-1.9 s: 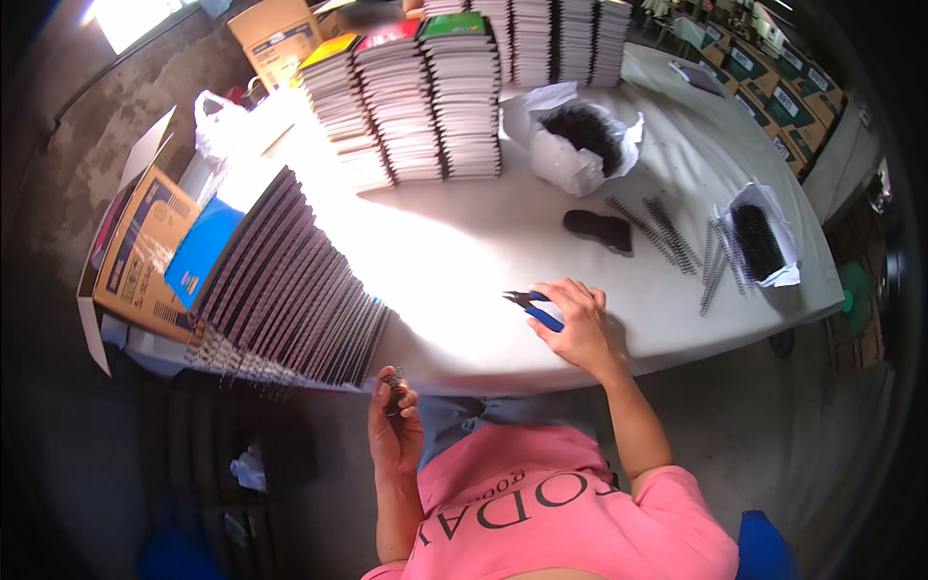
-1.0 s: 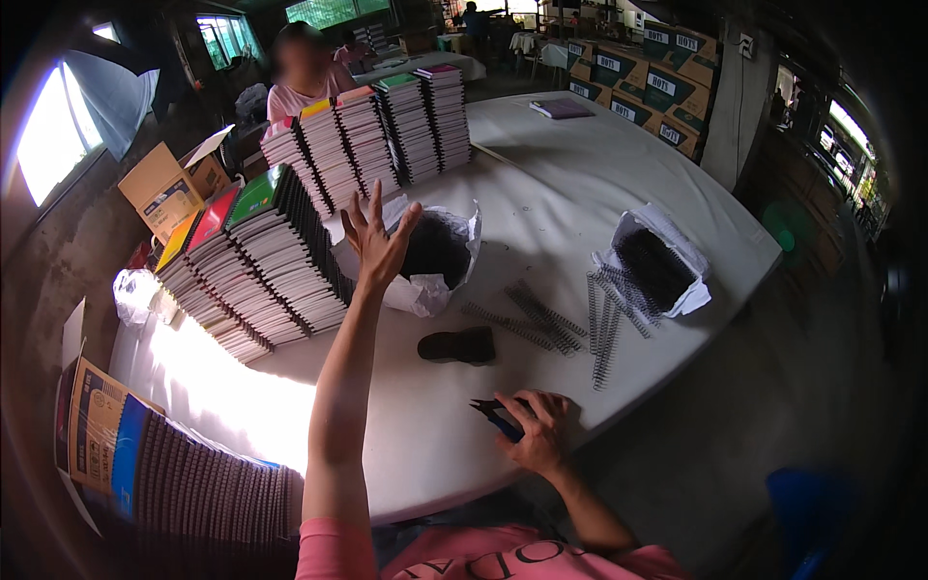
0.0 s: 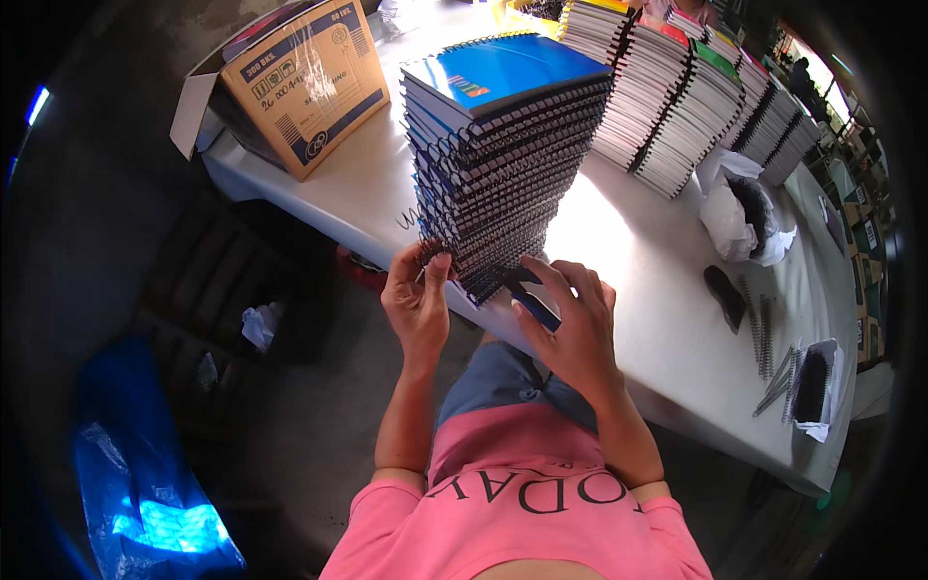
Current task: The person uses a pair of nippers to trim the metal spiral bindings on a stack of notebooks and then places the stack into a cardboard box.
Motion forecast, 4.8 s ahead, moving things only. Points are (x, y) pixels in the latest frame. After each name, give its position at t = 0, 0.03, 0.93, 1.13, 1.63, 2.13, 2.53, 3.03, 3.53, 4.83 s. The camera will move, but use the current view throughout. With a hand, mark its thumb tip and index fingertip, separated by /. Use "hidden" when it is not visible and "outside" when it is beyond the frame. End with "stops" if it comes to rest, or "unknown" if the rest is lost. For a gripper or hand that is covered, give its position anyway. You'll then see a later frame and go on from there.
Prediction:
blue-handled nippers: (525, 291) (521, 292) (498, 293) (499, 284) (487, 283) (503, 278) (485, 275) (504, 272) (484, 272) (508, 264)
bunch of black wire offcuts: (428, 258) (428, 257) (421, 262) (424, 263) (422, 263) (423, 265) (429, 272) (427, 293) (410, 272) (416, 267)
left hand: (443, 253)/(433, 241) (441, 253)/(432, 242) (429, 260)/(416, 248) (429, 265)/(417, 253) (427, 264)/(415, 251) (430, 266)/(422, 253) (432, 271)/(425, 258) (394, 270)/(423, 250) (430, 248)/(428, 239) (433, 249)/(428, 238)
right hand: (524, 310)/(532, 262) (520, 311)/(528, 263) (505, 306)/(513, 270) (502, 301)/(513, 256) (495, 302)/(502, 257) (507, 304)/(518, 256) (497, 302)/(500, 260) (508, 298)/(518, 246) (495, 294)/(498, 254) (509, 293)/(520, 241)

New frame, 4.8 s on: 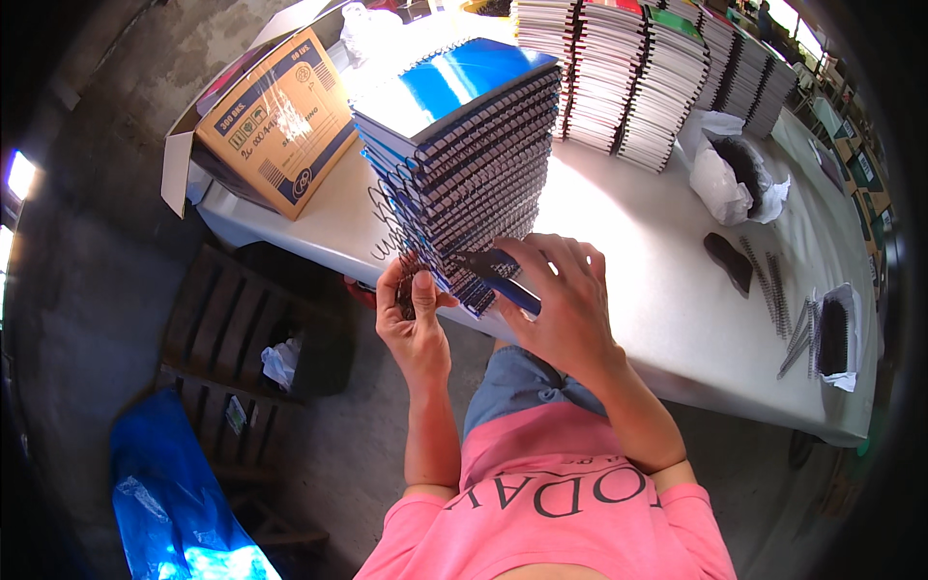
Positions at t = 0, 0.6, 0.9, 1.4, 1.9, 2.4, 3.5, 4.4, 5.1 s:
blue-handled nippers: (496, 273) (477, 272) (484, 269) (502, 271) (479, 266) (481, 264) (493, 258) (480, 254) (470, 244)
bunch of black wire offcuts: (407, 290) (411, 296) (415, 309) (400, 309) (379, 283) (399, 271) (396, 273) (405, 280) (387, 266)
left hand: (420, 271)/(415, 259) (424, 278)/(412, 265) (423, 289)/(410, 276) (374, 287)/(391, 267) (411, 250)/(390, 234) (409, 246)/(411, 242) (405, 252)/(410, 237) (382, 264)/(402, 249) (411, 228)/(392, 216)
right hand: (503, 300)/(503, 248) (490, 293)/(489, 250) (494, 290)/(491, 249) (508, 295)/(510, 241) (485, 284)/(492, 238) (496, 292)/(493, 250) (504, 280)/(499, 233) (490, 278)/(486, 225) (486, 276)/(487, 218)

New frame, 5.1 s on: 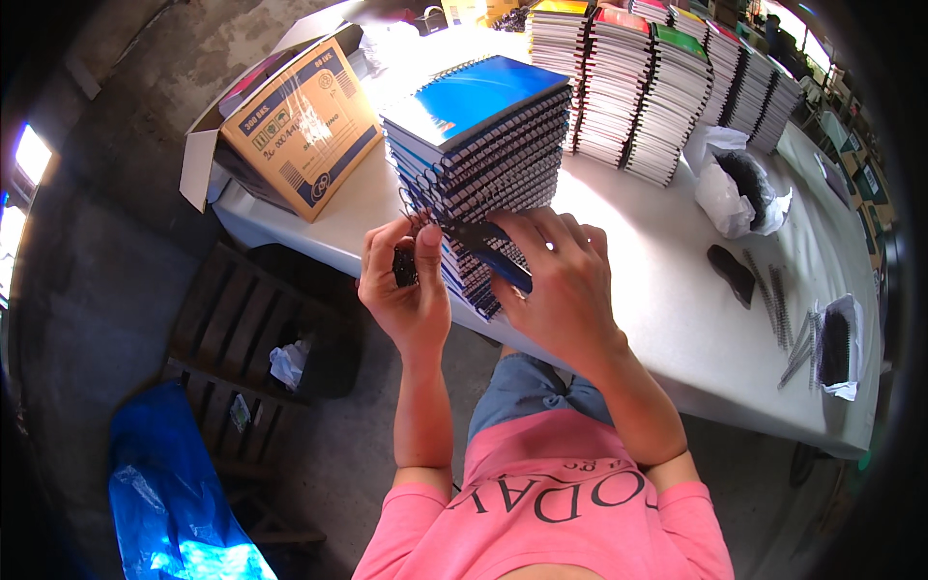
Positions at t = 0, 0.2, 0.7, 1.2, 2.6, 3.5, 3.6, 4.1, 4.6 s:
blue-handled nippers: (484, 246) (485, 247) (509, 238) (509, 239) (505, 224) (517, 213) (510, 211) (498, 211) (521, 203)
left hand: (429, 230)/(412, 218) (420, 223)/(411, 216) (424, 230)/(419, 219) (424, 233)/(420, 221) (408, 225)/(409, 194) (430, 224)/(417, 195) (434, 222)/(423, 193) (428, 214)/(426, 194) (436, 222)/(415, 178)
right hand: (497, 277)/(500, 223) (495, 273)/(494, 224) (519, 267)/(518, 212) (521, 268)/(521, 209) (515, 251)/(511, 193) (528, 242)/(526, 181) (521, 241)/(520, 179) (523, 238)/(511, 189) (530, 229)/(527, 169)

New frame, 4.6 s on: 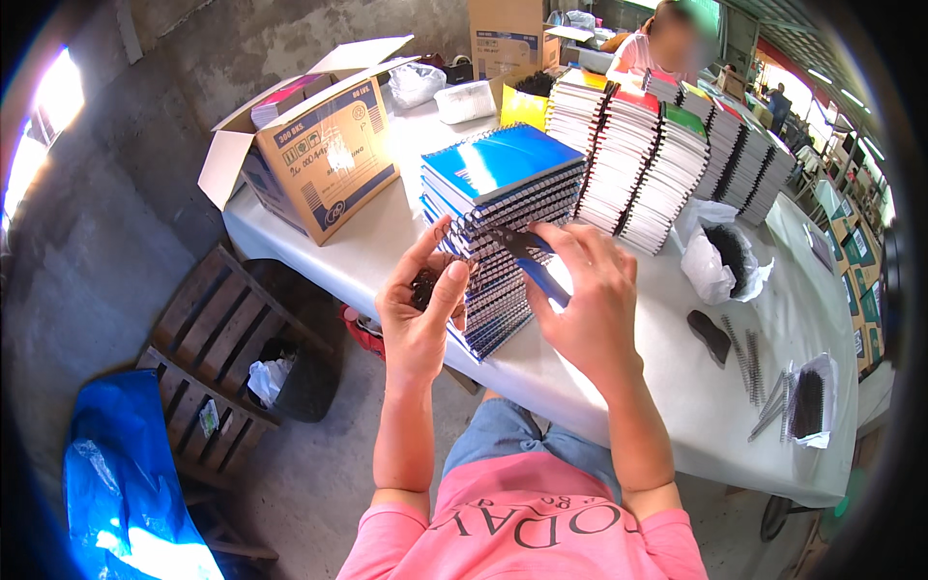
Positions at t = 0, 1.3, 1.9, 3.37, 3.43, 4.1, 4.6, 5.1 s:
blue-handled nippers: (529, 257) (699, 411) (692, 406) (531, 258) (528, 257) (553, 255) (710, 416) (716, 422)
bunch of black wire offcuts: (425, 289) (696, 276) hidden hidden hidden hidden hidden hidden
small black wire offcut: hidden hidden hidden (471, 232) (472, 232) (462, 240) (709, 282) hidden
left hand: (457, 263)/(442, 222) (700, 262)/(700, 266) (745, 191)/(727, 184) (486, 237)/(478, 203) (483, 237)/(477, 204) (470, 250)/(455, 224) (713, 292)/(722, 273) (706, 303)/(702, 272)
right hand: (533, 281)/(539, 229) (689, 415)/(708, 400) (682, 418)/(705, 397) (523, 280)/(534, 223) (523, 278)/(534, 223) (548, 279)/(568, 230) (700, 433)/(723, 407) (708, 433)/(728, 412)

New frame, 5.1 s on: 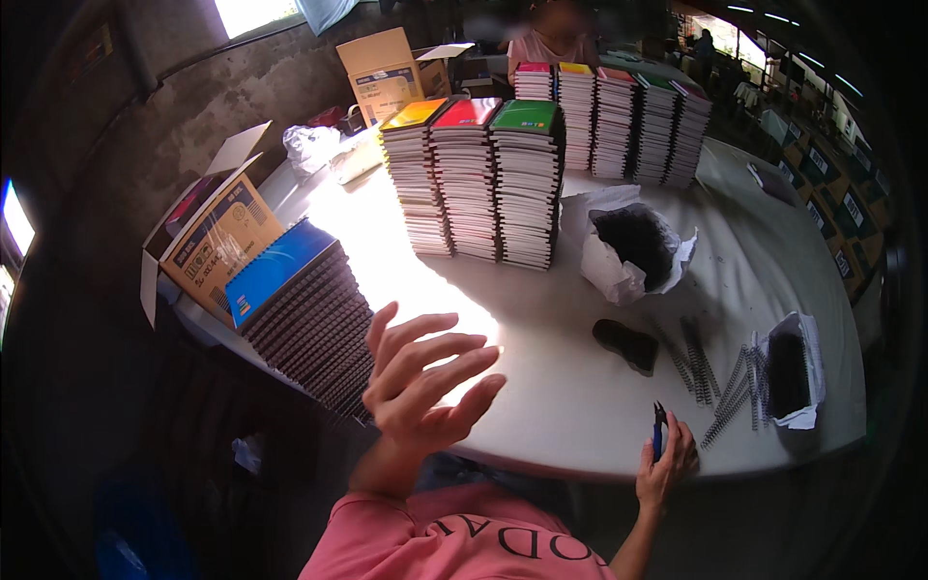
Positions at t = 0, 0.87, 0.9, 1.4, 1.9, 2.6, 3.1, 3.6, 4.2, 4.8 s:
blue-handled nippers: (658, 429) (310, 338) (308, 339) (288, 341) (296, 348) (293, 362) (291, 356) (300, 360) (301, 375) (301, 370)
left hand: (494, 366)/(480, 331) (251, 309)/(266, 282) (250, 309)/(265, 281) (245, 301)/(261, 275) (247, 305)/(264, 279) (240, 306)/(261, 278) (237, 302)/(256, 275) (237, 304)/(258, 275) (239, 305)/(258, 276) (232, 300)/(253, 272)
right hand: (651, 443)/(671, 416) (319, 365)/(297, 328) (318, 365)/(295, 329) (298, 359)/(273, 324) (301, 370)/(288, 328) (289, 377)/(293, 341) (297, 375)/(282, 335) (303, 379)/(296, 340) (298, 381)/(305, 363) (302, 387)/(298, 352)

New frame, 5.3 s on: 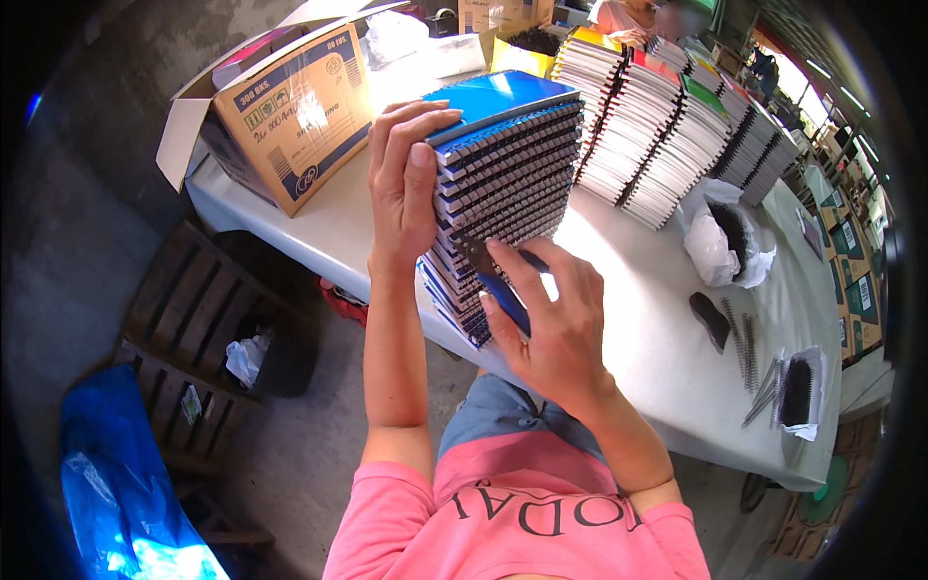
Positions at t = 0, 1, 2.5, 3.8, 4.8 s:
blue-handled nippers: (496, 278) (504, 293) (497, 305) (503, 320) (492, 327)
right hand: (493, 300)/(499, 244) (498, 313)/(507, 262) (491, 321)/(498, 277) (496, 336)/(505, 291) (487, 342)/(493, 302)

